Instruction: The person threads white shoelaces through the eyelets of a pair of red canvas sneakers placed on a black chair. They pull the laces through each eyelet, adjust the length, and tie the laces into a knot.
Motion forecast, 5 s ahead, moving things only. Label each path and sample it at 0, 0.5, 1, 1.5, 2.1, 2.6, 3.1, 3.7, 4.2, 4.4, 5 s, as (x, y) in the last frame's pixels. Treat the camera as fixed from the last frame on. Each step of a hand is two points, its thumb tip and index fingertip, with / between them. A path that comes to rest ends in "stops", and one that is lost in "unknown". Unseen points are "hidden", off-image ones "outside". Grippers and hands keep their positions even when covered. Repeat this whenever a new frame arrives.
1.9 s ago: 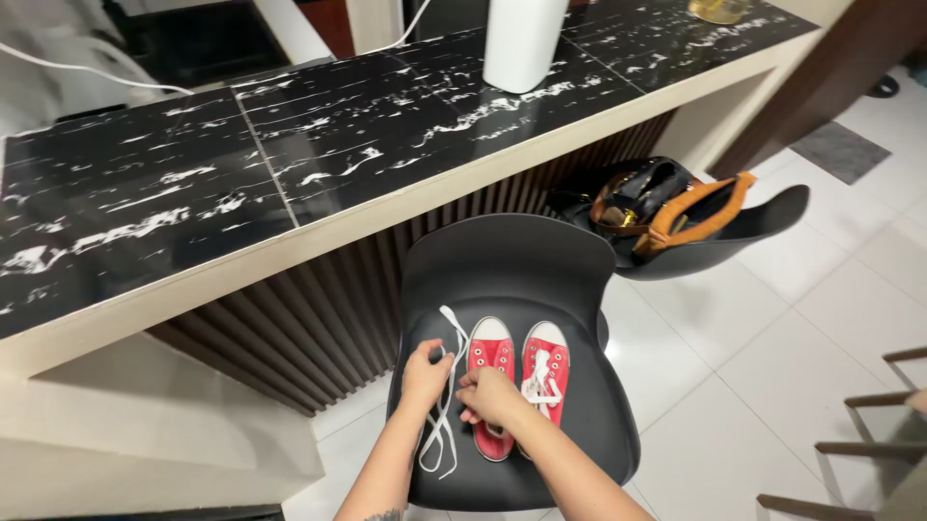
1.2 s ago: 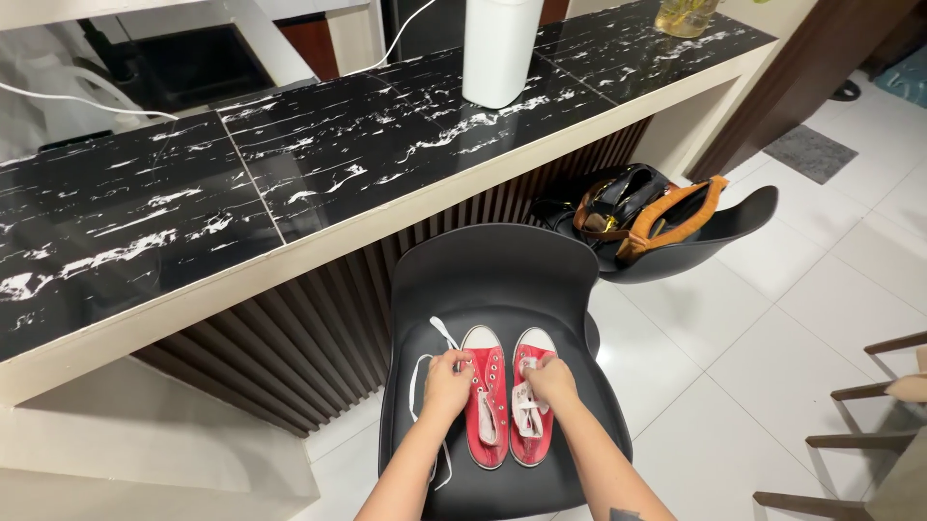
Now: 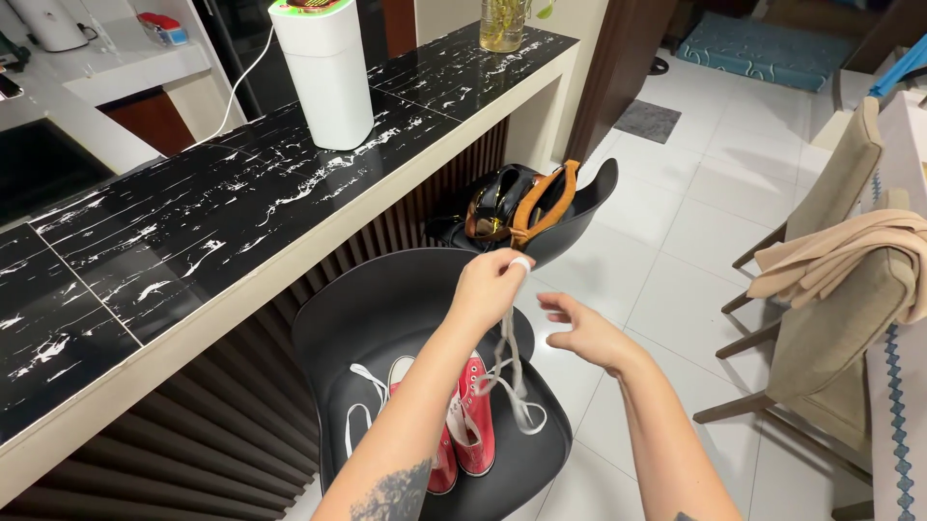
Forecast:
red canvas sneaker: (439, 452) (439, 452) (439, 452) (439, 452) (439, 452) (439, 452) (439, 452) (426, 407) (433, 413) (445, 416) (443, 410)
white shoelace: (510, 362) (519, 295) (506, 319) (524, 292) (539, 267) (587, 283) (497, 333) (510, 372) (515, 364) stops
left hand: (519, 265)/(526, 264) (500, 146)/(513, 125) (434, 235)/(442, 215) (507, 245)/(515, 236) (552, 302)/(558, 285) (597, 408)/(604, 425) (508, 345)/(515, 351) (434, 373)/(432, 373) (435, 425)/(440, 439) (431, 445)/(420, 446) (421, 454)/(419, 446)
right hand: (545, 339)/(540, 299) (511, 320)/(497, 321) (576, 342)/(571, 361) (523, 303)/(516, 312) (540, 183)/(519, 182) (585, 122)/(561, 122) (521, 297)/(509, 293) (495, 373)/(489, 376) (434, 415)/(445, 409) (460, 416)/(461, 403) (450, 447)/(437, 432)

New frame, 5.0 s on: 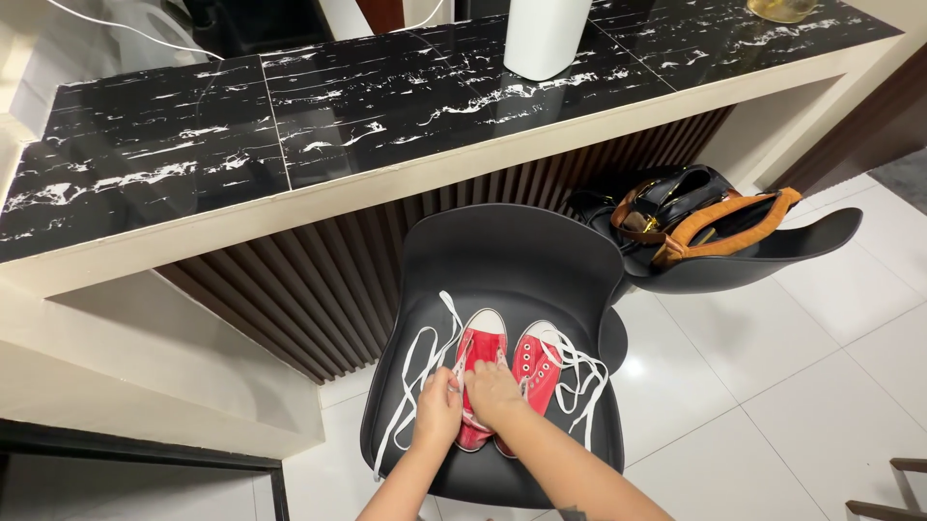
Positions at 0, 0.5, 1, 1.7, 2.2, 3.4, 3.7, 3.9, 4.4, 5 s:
red canvas sneaker: (478, 369) (451, 360) (447, 364) (454, 356) (460, 363) (464, 359) (460, 352) stops
red canvas sneaker: (535, 373) (535, 373) (535, 373) (535, 373) (535, 373) (535, 373) (516, 377) (526, 376) stops
left hand: (451, 390)/(452, 382) (449, 387)/(450, 374) (463, 385)/(444, 363) (448, 383)/(443, 382) (448, 384)/(444, 383) (464, 371)/(454, 374) (520, 385)/(517, 365) (506, 381)/(514, 372) (518, 384)/(509, 386) (503, 381)/(504, 383)
right hand: (479, 401)/(475, 381) (505, 303)/(506, 294) (479, 329)/(485, 316) (512, 321)/(506, 325) (488, 353)/(495, 352) (477, 410)/(475, 406) (532, 397)/(543, 383) (565, 412)/(564, 406) (534, 424)/(521, 391) (532, 400)/(535, 391)

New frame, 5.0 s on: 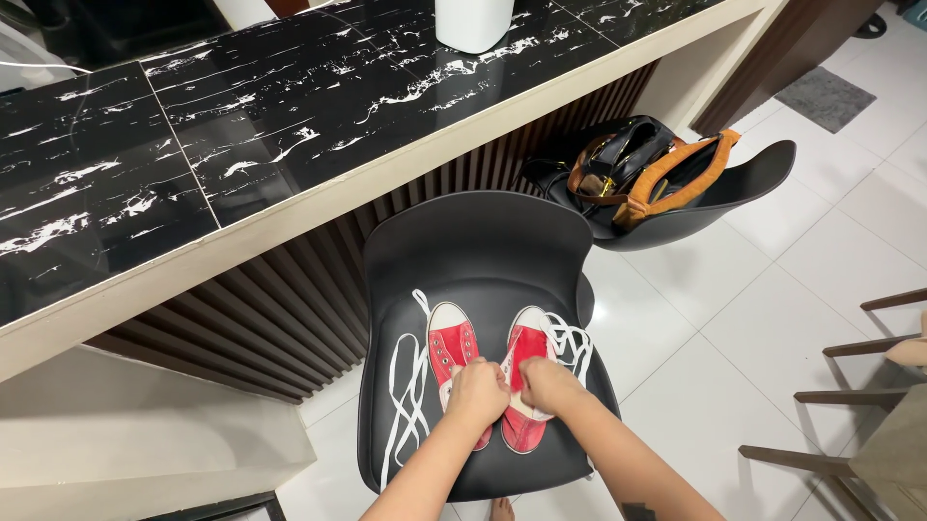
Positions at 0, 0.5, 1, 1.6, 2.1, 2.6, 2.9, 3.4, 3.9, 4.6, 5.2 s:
red canvas sneaker: (452, 362) (452, 362) (452, 362) (452, 362) (452, 362) (458, 391) (454, 378) stops
white shoelace: (407, 391) (407, 391) (407, 391) (407, 391) (407, 391) (407, 400) (395, 406) (376, 386) (498, 272) (470, 255) (440, 361)
left hand: (499, 383)/(501, 384) (500, 383)/(500, 383) (496, 373)/(488, 370) (506, 387)/(499, 380) (526, 413)/(512, 418) (397, 380)/(385, 370) (392, 380)/(382, 375) (407, 307)/(416, 300) (372, 280)/(372, 287) (388, 258)/(393, 268) (416, 323)/(417, 326)
right hand: (529, 392)/(530, 383) (555, 311)/(550, 309) (519, 400)/(518, 394) (539, 398)/(547, 396) (534, 404)/(525, 400) (429, 356)/(422, 352) (405, 375)/(398, 359) (460, 321)/(456, 287) (692, 265)/(690, 264) (592, 235)/(580, 237) (489, 329)/(494, 297)

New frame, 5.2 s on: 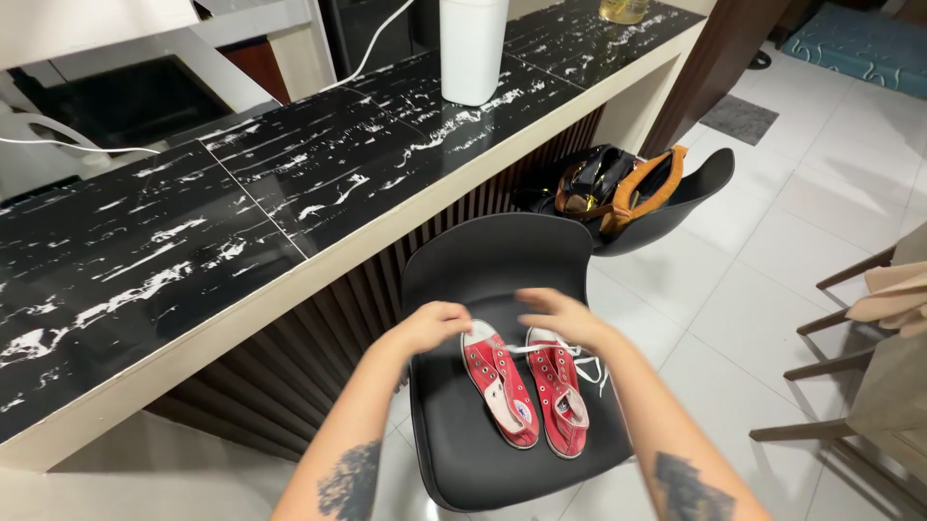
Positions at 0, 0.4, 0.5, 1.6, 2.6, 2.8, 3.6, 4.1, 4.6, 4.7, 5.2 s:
white shoelace: (507, 347) (514, 311) (526, 311) (468, 293) (485, 323) (485, 324) (491, 323) (454, 289) (448, 315) (449, 317) (487, 312)
left hand: (470, 327)/(469, 330) (472, 319)/(470, 331) (467, 327)/(467, 339) (461, 312)/(458, 310) (458, 352)/(455, 354) (461, 350)/(458, 351) (469, 342)/(464, 342) (419, 289)/(419, 282) (415, 316)/(413, 309) (419, 320)/(417, 313) (462, 322)/(448, 295)
right hand: (531, 324)/(527, 297) (561, 312)/(555, 321) (597, 303)/(591, 315) (474, 287)/(471, 288) (482, 345)/(484, 351) (482, 347)/(479, 355) (485, 346)/(486, 351) (485, 347)/(487, 354) (510, 338)/(513, 344) (522, 336)/(523, 342) (517, 324)/(514, 316)

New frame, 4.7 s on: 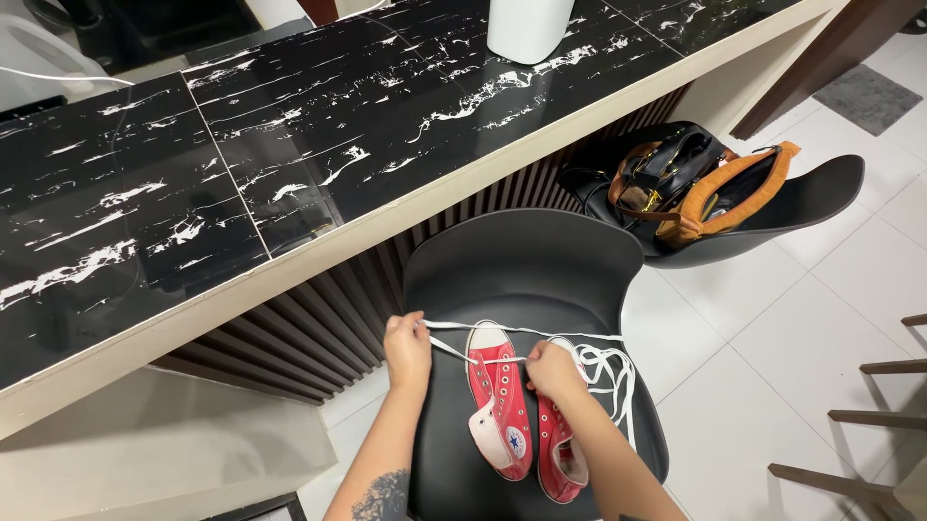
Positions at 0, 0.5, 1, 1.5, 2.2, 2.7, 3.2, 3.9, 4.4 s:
white shoelace: (452, 331) (494, 337) (480, 346) (492, 330) (482, 308) (496, 320) (503, 328) stops
left hand: (420, 324)/(420, 314) (467, 337)/(456, 302) (461, 338)/(460, 313) (461, 344)/(450, 320) (426, 304)/(420, 292) (469, 314)/(466, 313) (511, 330)/(502, 323) (500, 332)/(497, 323) (505, 340)/(502, 319)
right hand: (533, 360)/(533, 367) (529, 352)/(528, 340) (489, 351)/(487, 335) (532, 326)/(532, 327) (554, 321)/(554, 322) (533, 331)/(533, 329) (510, 330)/(511, 327) (511, 333)/(509, 329) (516, 333)/(512, 331)

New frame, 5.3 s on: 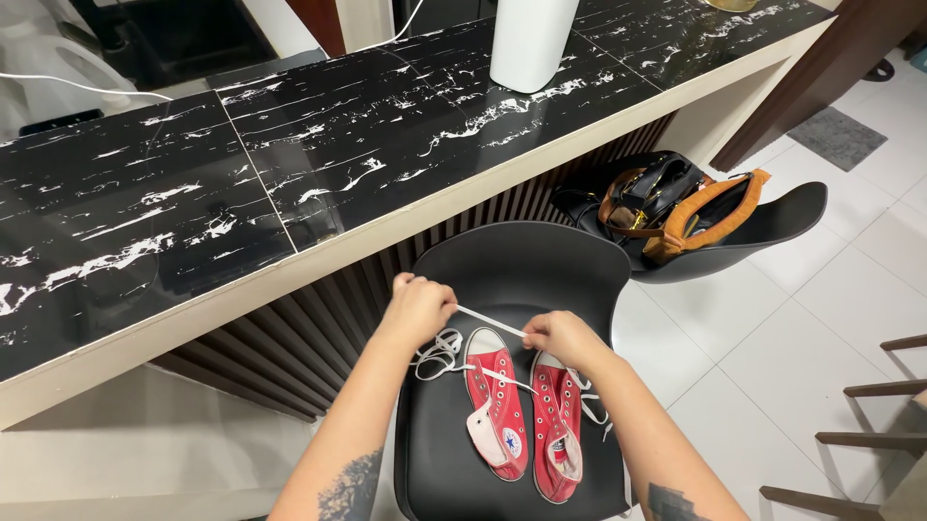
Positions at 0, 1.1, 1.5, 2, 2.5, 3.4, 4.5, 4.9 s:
white shoelace: (478, 321) (482, 330) (482, 331) (481, 332) (460, 331) (443, 350) (431, 345) (429, 346)
left hand: (453, 309)/(450, 310) (486, 362)/(486, 361) (492, 366)/(495, 364) (491, 359)/(490, 362) (487, 352)/(483, 353) (501, 372)/(501, 366) (493, 341)/(496, 337) (495, 340)/(496, 338)
right hand: (527, 341)/(526, 337) (521, 358)/(525, 356) (512, 361)/(517, 358) (513, 361)/(514, 353) (496, 356)/(496, 350) (506, 354)/(505, 351) (498, 344)/(497, 347) (500, 341)/(498, 336)

